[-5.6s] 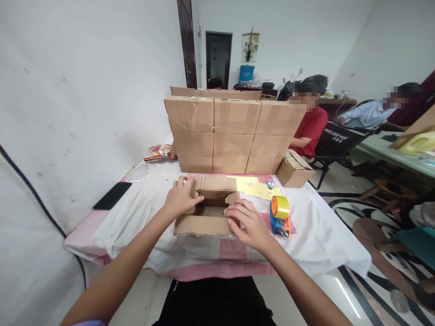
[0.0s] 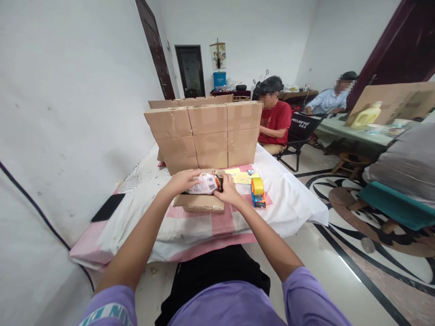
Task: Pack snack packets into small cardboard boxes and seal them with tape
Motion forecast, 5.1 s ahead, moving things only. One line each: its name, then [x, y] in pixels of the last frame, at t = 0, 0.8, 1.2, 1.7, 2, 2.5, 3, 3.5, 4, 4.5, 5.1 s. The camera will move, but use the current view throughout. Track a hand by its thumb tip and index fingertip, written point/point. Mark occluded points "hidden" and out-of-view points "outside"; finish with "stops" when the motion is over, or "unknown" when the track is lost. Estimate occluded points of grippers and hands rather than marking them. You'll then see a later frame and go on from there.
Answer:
small cardboard box: [200, 199] [202, 193] [203, 191] [204, 191] [204, 191] [204, 191] [204, 191] [204, 191] [203, 193] [204, 187] [201, 189]
orange and blue tape dispenser with yellow tape: [258, 192] [258, 192] [258, 192] [258, 192] [258, 192] [258, 192] [258, 192] [258, 192] [255, 190] [258, 196] [244, 192]
left hand: [201, 183]/[205, 174] [189, 214]/[190, 190] [187, 188]/[181, 179] [198, 191]/[199, 181] [204, 190]/[202, 183] [191, 186]/[190, 180] [189, 187]/[190, 183] [202, 197]/[202, 185] [205, 198]/[201, 185] [213, 185]/[208, 178] [222, 188]/[222, 189]
right hand: [215, 192]/[219, 177] [220, 189]/[215, 185] [220, 186]/[221, 176] [219, 180]/[216, 180] [220, 182]/[217, 181] [222, 184]/[217, 184] [223, 185]/[216, 183] [223, 184]/[216, 185] [248, 184]/[252, 177] [254, 186]/[253, 186] [253, 177]/[246, 181]

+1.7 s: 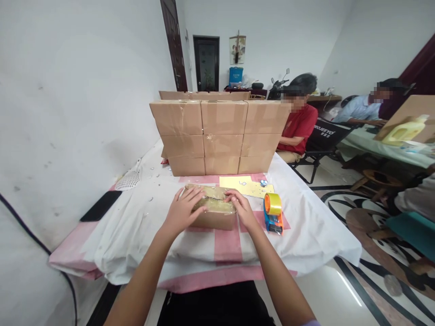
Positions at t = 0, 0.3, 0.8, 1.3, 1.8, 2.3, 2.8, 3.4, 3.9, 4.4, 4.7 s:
orange and blue tape dispenser with yellow tape: [273, 213] [273, 213] [273, 213] [273, 213] [273, 213] [270, 208] [272, 215] [257, 209] [252, 210] [258, 211] [257, 211]
left hand: [203, 205]/[205, 192] [210, 204]/[208, 193] [195, 197]/[195, 188] [192, 198]/[195, 191] [207, 212]/[208, 196] [210, 213]/[207, 195] [222, 198]/[216, 187] [233, 205]/[232, 204] [257, 215]/[253, 225] [252, 231]/[249, 240] [254, 232]/[248, 240]
right hand: [231, 196]/[226, 194] [231, 198]/[227, 194] [233, 200]/[227, 198] [234, 202]/[226, 197] [234, 201]/[225, 199] [266, 204]/[272, 196] [271, 206]/[269, 203] [272, 196]/[261, 197] [267, 198]/[257, 205] [275, 196]/[267, 201] [272, 198]/[267, 201]

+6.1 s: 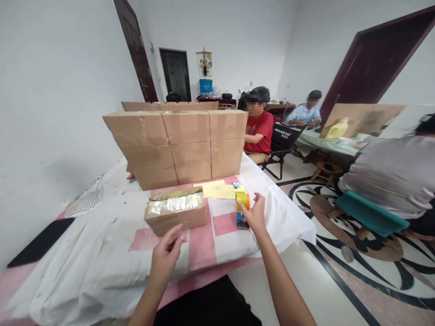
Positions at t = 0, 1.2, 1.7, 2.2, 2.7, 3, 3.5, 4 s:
small cardboard box: [176, 211] [177, 208] [176, 210] [261, 161] [250, 163] stops
left hand: [184, 235]/[181, 225] [191, 213]/[192, 201] [187, 222]/[187, 211] [208, 229]/[210, 217] [209, 235]/[212, 223] [212, 232]/[213, 228] [143, 201]/[146, 204] [132, 150]/[129, 149]
right hand: [238, 202]/[249, 194] [198, 192]/[197, 179] [200, 226]/[198, 194] [263, 177]/[282, 163] [246, 171]/[260, 161] [248, 184]/[255, 176] [247, 189]/[248, 188] [247, 191]/[250, 189]

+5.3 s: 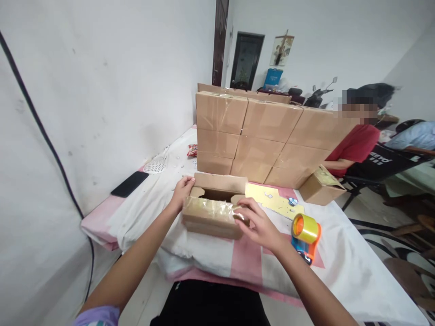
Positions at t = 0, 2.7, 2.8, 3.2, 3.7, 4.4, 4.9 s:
small cardboard box: [215, 206] hidden [222, 221] [218, 221] [224, 218] stops
red snack packet: [192, 151] [162, 130] [165, 129] [223, 184] [229, 218] [233, 228] [234, 229]
left hand: [198, 179]/[195, 184] [146, 112]/[142, 110] [143, 106]/[136, 104] [203, 155]/[194, 156] [210, 218]/[217, 210] [223, 221]/[232, 228] [226, 219]/[234, 224]

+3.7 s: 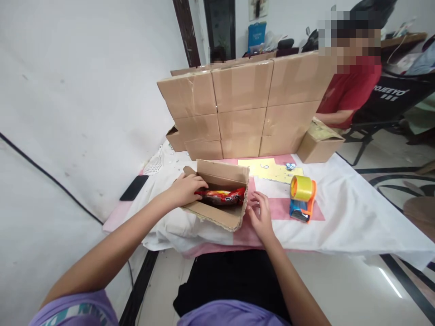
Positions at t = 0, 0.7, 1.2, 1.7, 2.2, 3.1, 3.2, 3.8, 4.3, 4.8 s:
small cardboard box: [216, 197] [216, 197] [216, 197] [215, 197] [216, 198] [222, 199] [224, 198] [228, 203] [225, 200] [224, 199]
red snack packet: [221, 196] [223, 203] [225, 204] [222, 205] [222, 208] [222, 208] hidden hidden hidden hidden
left hand: [202, 199]/[208, 190] [210, 199]/[221, 203] [215, 196]/[225, 200] [210, 202]/[218, 199] [203, 211]/[212, 203] [191, 209]/[195, 196] [191, 202]/[195, 195] [205, 199]/[209, 188] [228, 203]/[230, 193] [231, 202]/[230, 195]
right hand: [250, 205]/[251, 194] [231, 223]/[250, 188] [232, 224]/[250, 189] [232, 228]/[250, 191] [231, 227]/[249, 190] [247, 216]/[249, 194] [253, 210]/[248, 197] [252, 198]/[246, 191] [321, 191]/[332, 189] [304, 194]/[304, 193]

